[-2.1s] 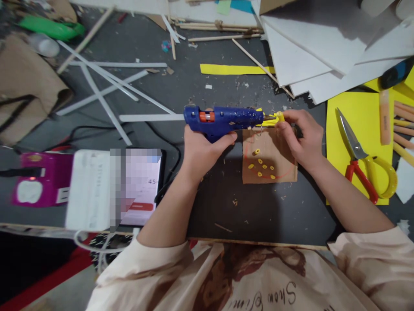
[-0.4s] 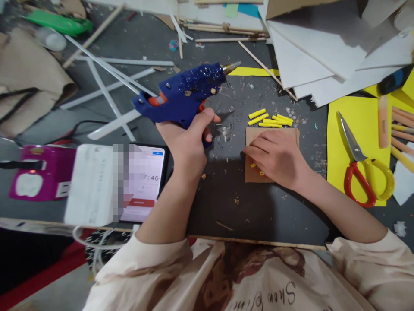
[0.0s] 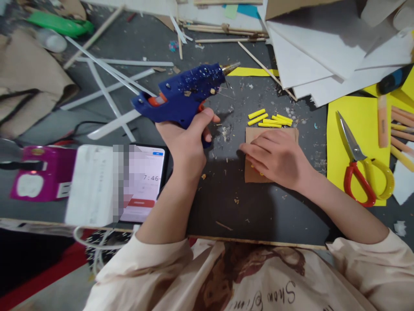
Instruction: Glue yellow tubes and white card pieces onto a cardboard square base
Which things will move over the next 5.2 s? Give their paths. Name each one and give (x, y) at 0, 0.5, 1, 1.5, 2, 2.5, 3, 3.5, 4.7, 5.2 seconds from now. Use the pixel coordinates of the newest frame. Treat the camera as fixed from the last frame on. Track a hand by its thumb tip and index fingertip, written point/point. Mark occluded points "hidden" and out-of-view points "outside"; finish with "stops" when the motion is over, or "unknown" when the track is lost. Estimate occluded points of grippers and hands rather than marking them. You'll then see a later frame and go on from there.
blue hot glue gun: (183, 96) (185, 96) (185, 95) (194, 96) (196, 97) (210, 106) (218, 114) (221, 117) stops
yellow paper tube: (257, 114) (257, 114) (257, 114) (256, 113) (268, 93) (287, 121) (284, 128) (287, 120) stops
left hand: (211, 109)/(203, 112) (213, 108)/(205, 114) (215, 104)/(205, 112) (219, 109)/(211, 113) (221, 109)/(212, 115) (231, 120)/(225, 123) (233, 129)/(226, 132) (234, 132)/(226, 135) (232, 131)/(222, 136) (232, 132)/(222, 139)
right hand: (250, 150)/(244, 152) (271, 137)/(264, 139) (311, 112)/(300, 105) (267, 115)/(259, 114) (270, 103)/(272, 102) (277, 123)/(282, 120) (278, 129)/(281, 129) (284, 124)/(288, 123) stops

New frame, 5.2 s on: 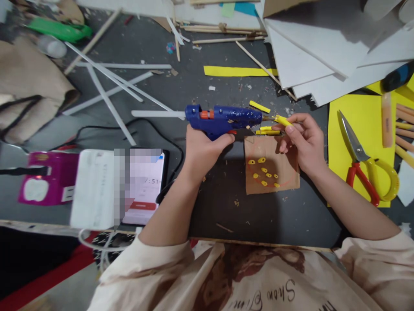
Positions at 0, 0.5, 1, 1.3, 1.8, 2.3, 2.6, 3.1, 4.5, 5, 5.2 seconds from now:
blue hot glue gun: (221, 119) (221, 119) (212, 112) (204, 108) (205, 107) (207, 108) (207, 109) (207, 107) (210, 109) (210, 109) (213, 112)
yellow paper tube: (284, 122) (282, 122) (279, 123) (272, 143) (268, 150) (266, 150) (264, 151) (263, 151) stops
yellow paper tube: (284, 119) (284, 119) (284, 119) (284, 119) (284, 119) (284, 119) (284, 119) (284, 119) (288, 111) (289, 114) (280, 121)
left hand: (231, 134)/(221, 141) (231, 134)/(221, 140) (227, 125)/(223, 129) (223, 121)/(218, 123) (224, 121)/(219, 125) (224, 121)/(219, 125) (224, 122)/(219, 125) (225, 121)/(220, 125) (227, 122)/(219, 123) (228, 123)/(220, 125) (230, 125)/(224, 128)
right hand: (286, 125)/(288, 123) (288, 123)/(285, 125) (283, 125)/(284, 125) (273, 145)/(270, 145) (274, 152)/(265, 153) (271, 152)/(261, 152) (270, 150)/(260, 151) (268, 151)/(260, 153) (286, 114)/(278, 106) (286, 113)/(289, 112) (284, 115)/(288, 114)

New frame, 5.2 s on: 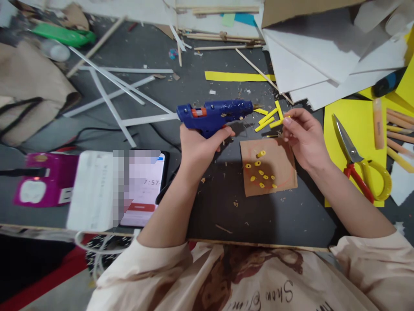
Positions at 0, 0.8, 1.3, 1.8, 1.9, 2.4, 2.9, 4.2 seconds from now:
blue hot glue gun: (213, 115) (219, 121) (220, 121) (220, 121) (220, 121) (218, 120) (219, 119) (206, 110)
yellow paper tube: (278, 124) (278, 123) (278, 123) (278, 124) (278, 123) (280, 120) (274, 124) (248, 154)
left hand: (230, 127)/(224, 131) (232, 135)/(227, 139) (232, 135)/(225, 139) (232, 134)/(226, 137) (232, 134)/(228, 136) (232, 133)/(227, 135) (233, 132)/(227, 134) (223, 120)/(218, 123)
right hand: (281, 118)/(286, 118) (280, 126)/(277, 122) (281, 126)/(277, 122) (280, 125)/(278, 122) (281, 125)/(279, 122) (284, 122)/(283, 120) (279, 124)/(279, 123) (251, 147)/(250, 155)

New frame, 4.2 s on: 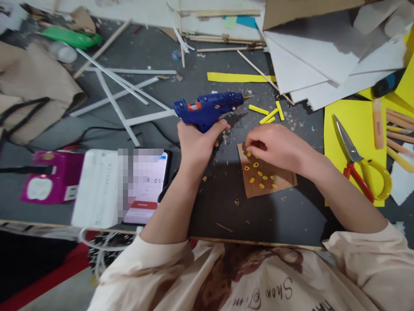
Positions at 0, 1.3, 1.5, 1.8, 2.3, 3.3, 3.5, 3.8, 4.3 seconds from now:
blue hot glue gun: (208, 110) (201, 106) (202, 106) (202, 106) (202, 107) (199, 106) (200, 107) (201, 107) (215, 116)
yellow paper tube: (259, 110) (259, 110) (259, 110) (259, 110) (259, 110) (257, 108) (257, 108) (262, 106) (280, 123)
left hand: (225, 120)/(219, 122) (222, 119)/(217, 121) (221, 119)/(218, 122) (222, 119)/(218, 122) (221, 119)/(215, 121) (221, 118)/(214, 119) (221, 118)/(213, 119) (221, 118)/(214, 121) (231, 128)/(227, 131)
right hand: (252, 146)/(251, 154) (245, 150)/(247, 160) (244, 150)/(246, 160) (244, 150)/(247, 160) (261, 123)/(258, 133) (260, 121)/(250, 115) (261, 120)/(252, 118) (270, 110)/(258, 107) (275, 129)/(271, 127)

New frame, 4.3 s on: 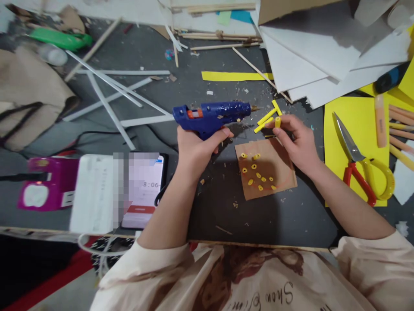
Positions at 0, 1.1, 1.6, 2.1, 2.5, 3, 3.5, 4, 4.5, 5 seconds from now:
blue hot glue gun: (210, 117) (220, 124) (220, 125) (220, 124) (204, 113) stops
yellow paper tube: (278, 123) (275, 126) (275, 126) (276, 125) (272, 141) (272, 150) (272, 151) (269, 152) stops
left hand: (227, 130)/(223, 132) (234, 136)/(225, 139) (234, 136)/(223, 140) (233, 133)/(225, 136) (222, 124)/(217, 127) stops
right hand: (273, 129)/(269, 127) (271, 130)/(267, 129) (272, 131)/(267, 130) (273, 130)/(270, 129) (275, 143)/(269, 144) (273, 152)/(270, 155) (272, 153)/(268, 156) (271, 150)/(264, 153) (268, 150)/(266, 157) (272, 146)/(268, 151)

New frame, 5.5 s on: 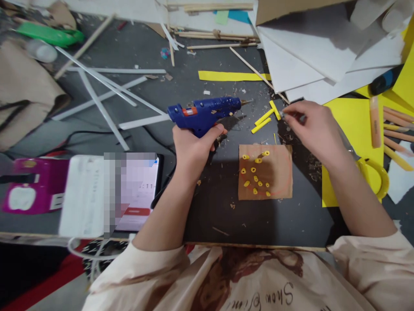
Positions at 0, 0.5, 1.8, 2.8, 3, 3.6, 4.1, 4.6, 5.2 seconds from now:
blue hot glue gun: (204, 114) (203, 114) (213, 121) (199, 111) stops
yellow paper tube: (275, 110) (276, 106) (270, 122) (267, 119) (258, 137) (258, 145) (258, 145) (256, 147) (255, 149)
left hand: (222, 125)/(215, 127) (222, 125)/(217, 127) (225, 135)/(218, 139) (217, 122)/(211, 124) stops
right hand: (286, 117)/(281, 116) (281, 113)/(279, 111) (269, 127)/(270, 128) (271, 122)/(269, 123) (263, 135)/(257, 139) (260, 142)/(255, 149) (260, 140)/(253, 146) (257, 142)/(251, 151) (253, 145)/(252, 154)

